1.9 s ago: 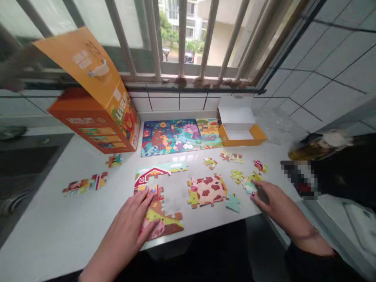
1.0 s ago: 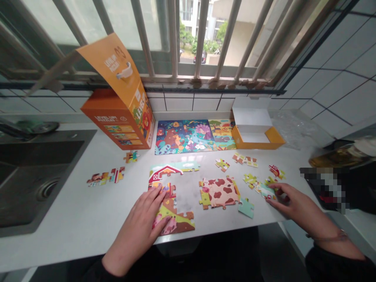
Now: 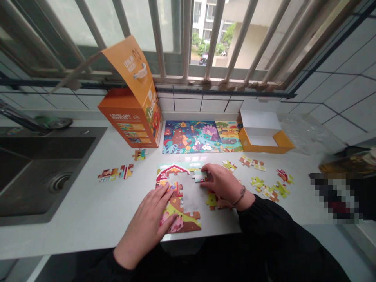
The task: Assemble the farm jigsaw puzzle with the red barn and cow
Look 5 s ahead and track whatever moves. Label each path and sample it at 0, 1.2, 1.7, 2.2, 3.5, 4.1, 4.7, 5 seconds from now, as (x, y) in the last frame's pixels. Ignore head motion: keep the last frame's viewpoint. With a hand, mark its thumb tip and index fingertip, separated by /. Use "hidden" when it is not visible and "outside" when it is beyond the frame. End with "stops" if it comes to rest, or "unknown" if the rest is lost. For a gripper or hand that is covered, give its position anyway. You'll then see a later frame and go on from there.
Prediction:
pale blue puzzle piece with red tractor top: (200, 176) (173, 207) (170, 202) (171, 197) stops
green puzzle piece with tractor bottom: (230, 166) (229, 164) (199, 196) (173, 216) stops
left hand: (173, 214)/(174, 191) (167, 214)/(170, 199) (168, 210)/(168, 195) (169, 205)/(169, 190) (168, 205)/(171, 193) stops
right hand: (203, 184)/(203, 173) (230, 170)/(231, 164) (207, 202)/(202, 192) (181, 225)/(179, 219) (179, 225)/(174, 219) (179, 223)/(178, 216) (179, 219)/(175, 216) (178, 220)/(175, 218)

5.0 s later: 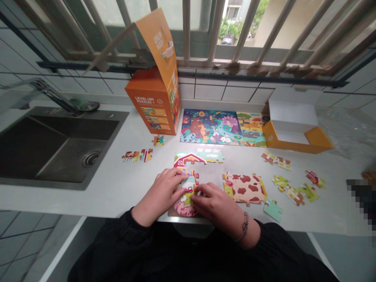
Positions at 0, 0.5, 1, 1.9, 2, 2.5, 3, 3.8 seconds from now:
pale blue puzzle piece with red tractor top: (189, 185) (188, 184) (202, 175) (202, 176) (202, 177) (195, 182) (198, 184) (202, 182)
green puzzle piece with tractor bottom: (188, 198) (187, 197) (201, 187) (202, 188) (202, 188) (195, 194) (199, 195) (203, 195)
left hand: (183, 188)/(189, 180) (180, 184)/(187, 176) (181, 186)/(185, 180) (188, 191)/(194, 179) (188, 191)/(194, 179) (189, 185)/(190, 181) (194, 191)/(197, 186) (196, 188)/(196, 185)
right hand: (195, 205)/(192, 203) (195, 205)/(189, 194) (208, 193)/(204, 185) (208, 192)/(200, 170) (208, 193)/(200, 172) (203, 198)/(194, 178) (209, 201)/(197, 180) (212, 200)/(200, 181)

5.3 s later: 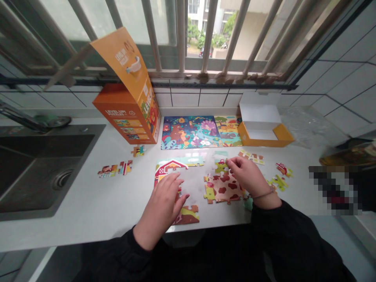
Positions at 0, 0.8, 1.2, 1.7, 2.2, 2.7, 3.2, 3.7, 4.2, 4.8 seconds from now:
pale blue puzzle piece with red tractor top: (221, 158) (229, 159) stops
green puzzle piece with tractor bottom: (222, 167) (231, 166) stops
yellow-green patterned puzzle piece: (256, 178) (256, 178) (256, 177) (251, 172) (196, 172) (193, 172) (194, 171) (185, 176) (176, 169) (170, 168)
red barn roof corner puzzle piece: (284, 169) (284, 169) (284, 169) (284, 169) (284, 169) (284, 169) (284, 169) (284, 169) (285, 168) (249, 168)
left hand: (185, 194)/(185, 183) (179, 200)/(180, 184) (179, 200)/(180, 184) (179, 201)/(180, 184) (185, 195)/(188, 184) (184, 189)/(188, 177) (184, 182)/(188, 171) (185, 179)/(186, 178) (176, 172)/(174, 163) (170, 170)/(167, 162)
right hand: (227, 161)/(229, 170) (270, 169)/(272, 171) (255, 180)/(260, 176) (249, 177)/(257, 173) (195, 179)/(205, 178) (197, 182)/(201, 177) (200, 180)/(201, 177) (202, 178)/(200, 175) (280, 171)/(285, 165) (248, 174)/(252, 166)

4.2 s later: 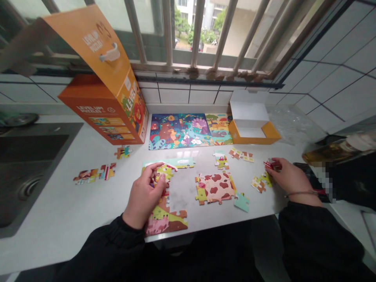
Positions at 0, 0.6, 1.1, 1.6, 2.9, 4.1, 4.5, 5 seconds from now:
yellow-green patterned puzzle piece: (164, 172) (158, 171) (134, 181) (133, 186) hidden (131, 188) stops
red barn roof corner puzzle piece: (272, 165) (239, 168) (165, 178) (163, 176) (172, 175) (176, 177) stops
left hand: (164, 175)/(162, 165) (158, 173)/(155, 164) (131, 182)/(133, 174) (134, 186)/(131, 176) (149, 187)/(155, 183) (160, 194)/(167, 187) (162, 196)/(168, 188) (166, 198)/(171, 179)
right hand: (268, 168)/(272, 162) (239, 173)/(242, 165) (169, 182)/(166, 177) (162, 181)/(159, 175) (184, 177)/(182, 171) (187, 177)/(182, 177) (178, 183)/(174, 176) (180, 181)/(176, 182)

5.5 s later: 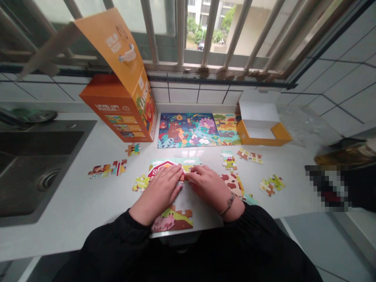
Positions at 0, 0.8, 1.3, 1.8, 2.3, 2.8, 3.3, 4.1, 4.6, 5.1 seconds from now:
lime green puzzle piece with dark spot: (276, 183) (277, 183) hidden hidden hidden (284, 183) stops
barn window puzzle piece with red and white stripe: (119, 168) (119, 168) (119, 168) (119, 168) (117, 169) (127, 168) (181, 182) (167, 173) (167, 172) (165, 180)
left hand: (181, 185)/(186, 172) (177, 181)/(186, 172) (176, 181)/(186, 172) (176, 208)/(186, 195) (111, 179)/(113, 166) (127, 166)/(125, 165) (177, 186)/(180, 179) (153, 188)/(160, 180) (153, 188)/(160, 181) (158, 188)/(161, 181)
right hand: (192, 180)/(187, 180) (270, 191)/(273, 186) (269, 186)/(266, 184) (265, 171)/(266, 165) unknown

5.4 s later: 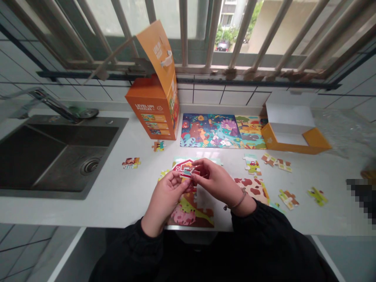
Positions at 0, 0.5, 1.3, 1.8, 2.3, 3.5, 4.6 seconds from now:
farmer puzzle piece, red, brown and yellow: (131, 163) (131, 163) (131, 163) (131, 163) (133, 161) (205, 186) (200, 183)
left hand: (192, 181)/(189, 178) (179, 179)/(184, 176) (182, 181)/(186, 176) (184, 183)/(188, 177) (144, 170)/(143, 161) (188, 182)/(192, 177) (194, 189)/(197, 186)
right hand: (192, 177)/(191, 169) (195, 170)/(193, 168) (193, 169)/(193, 169) (195, 175)/(196, 177) (223, 184)/(219, 182) (211, 188)/(210, 183) (254, 199)/(254, 197)

